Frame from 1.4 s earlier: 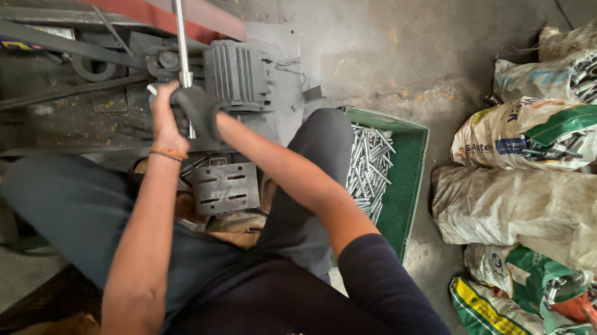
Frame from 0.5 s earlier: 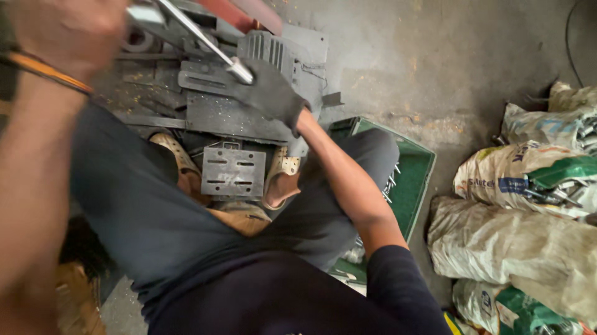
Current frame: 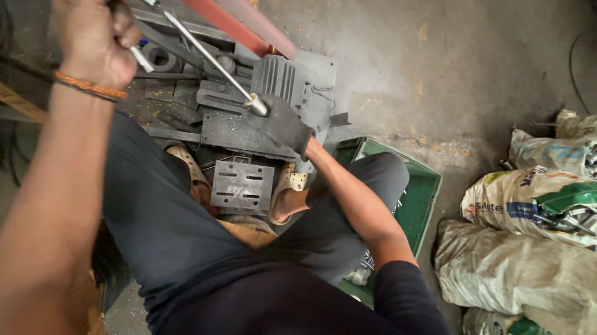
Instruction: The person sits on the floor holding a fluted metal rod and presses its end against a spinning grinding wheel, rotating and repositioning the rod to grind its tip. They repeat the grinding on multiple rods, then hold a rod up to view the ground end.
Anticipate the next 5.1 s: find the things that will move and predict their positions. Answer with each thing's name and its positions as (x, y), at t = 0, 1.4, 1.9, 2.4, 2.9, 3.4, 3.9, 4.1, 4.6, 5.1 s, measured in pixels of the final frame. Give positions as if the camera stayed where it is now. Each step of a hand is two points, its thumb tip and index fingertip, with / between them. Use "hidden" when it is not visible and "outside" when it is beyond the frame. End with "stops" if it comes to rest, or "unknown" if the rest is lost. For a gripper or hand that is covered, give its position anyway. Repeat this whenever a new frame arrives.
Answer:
steel mandrel rod with handle: (257, 104) (240, 99) (236, 88) (239, 59) (243, 48) stops
fluted metal rod: (152, 4) (249, 44) (248, 38) (246, 34) hidden hidden hidden hidden hidden hidden
fluted metal rod: (139, 56) hidden hidden (205, 68) (209, 53) (208, 51) (209, 50) stops
left hand: outside (223, 97)/(235, 109) (216, 88)/(226, 98) (219, 55)/(228, 66) (224, 38)/(217, 66) (223, 37)/(219, 62) (223, 37)/(218, 63) stops
right hand: (244, 117)/(250, 117) (220, 97)/(218, 110) (206, 97)/(210, 106) (209, 60)/(210, 70) (218, 40)/(213, 52) (214, 42)/(212, 52) (219, 42)/(213, 51) (212, 49)/(212, 51) (218, 49)/(215, 52) (216, 51)/(217, 54)

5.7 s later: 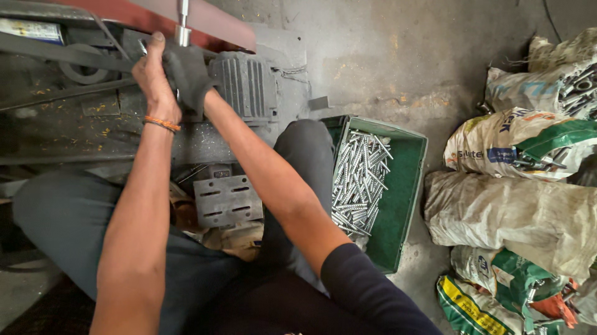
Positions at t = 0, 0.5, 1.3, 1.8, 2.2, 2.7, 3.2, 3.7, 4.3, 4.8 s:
steel mandrel rod with handle: (183, 36) (188, 56) (328, 177) (287, 184) (286, 186) (216, 102) (194, 81) (190, 94) stops
fluted metal rod: (143, 47) (145, 65) (167, 51) (185, 40) (208, 69) (205, 32) (195, 27) (193, 28) (192, 25) (189, 23)
left hand: (154, 27)/(163, 54) (159, 51)/(171, 70) unknown
right hand: (146, 40)/(149, 51) (159, 84)/(157, 83) (327, 182)/(312, 197) (285, 197)/(277, 183) (276, 193)/(274, 184) (195, 104)/(199, 113) (169, 74)/(166, 87) (162, 94)/(163, 108) (163, 95)/(162, 109) (162, 89)/(160, 102)

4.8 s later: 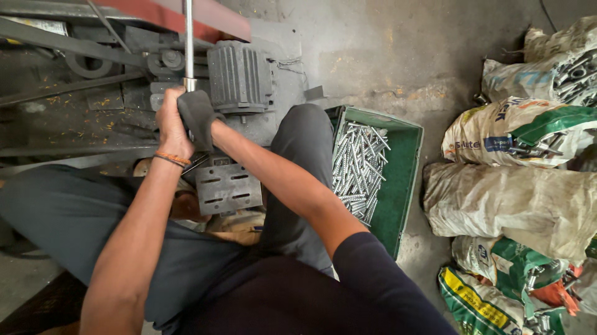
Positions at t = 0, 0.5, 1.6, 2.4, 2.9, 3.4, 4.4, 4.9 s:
steel mandrel rod with handle: (189, 85) (188, 82) (182, 61) (181, 41) (177, 35) (169, 27) (171, 22) (173, 23)
fluted metal rod: (188, 19) (188, 17) (181, 22) (180, 12) (176, 10) hidden hidden hidden
left hand: (177, 87)/(189, 93) (176, 83)/(188, 89) (167, 63)/(178, 68) (165, 40)/(178, 46) (162, 34)/(173, 37) (156, 26)/(168, 32) (160, 23)/(165, 33) (161, 24)/(167, 38)
right hand: (164, 83)/(162, 95) (163, 85)/(164, 98) (154, 60)/(152, 73) (148, 38)/(148, 55) (147, 31)/(148, 44) (141, 24)/(140, 37) (147, 25)/(144, 38) (148, 24)/(146, 38)

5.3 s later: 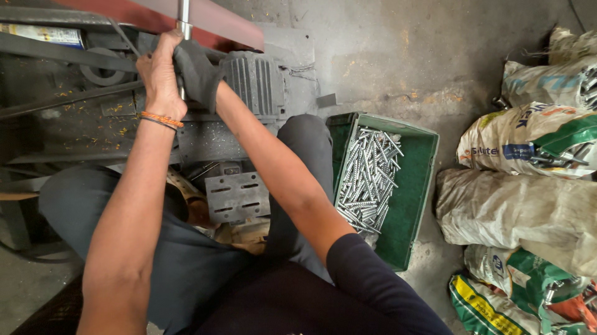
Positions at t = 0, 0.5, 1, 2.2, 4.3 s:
steel mandrel rod with handle: (184, 31) (185, 30) (184, 31) (193, 79) (240, 92)
left hand: (174, 31)/(178, 45) (175, 31)/(179, 44) (173, 32)/(178, 45) (183, 83)/(193, 86) unknown
right hand: (161, 30)/(159, 44) (161, 30)/(160, 44) (159, 30)/(158, 44) (166, 95)/(172, 99) (229, 110)/(239, 109)

